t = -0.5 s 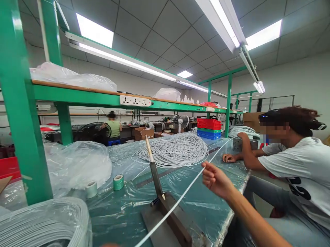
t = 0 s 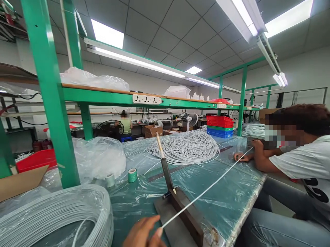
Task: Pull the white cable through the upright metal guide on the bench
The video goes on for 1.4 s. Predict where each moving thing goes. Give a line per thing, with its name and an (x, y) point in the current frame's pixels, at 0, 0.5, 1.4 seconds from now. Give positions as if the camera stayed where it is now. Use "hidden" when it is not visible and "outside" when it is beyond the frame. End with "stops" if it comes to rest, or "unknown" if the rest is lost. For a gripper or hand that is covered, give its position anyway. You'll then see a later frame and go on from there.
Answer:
white cable: (203, 187) (203, 196) (203, 192)

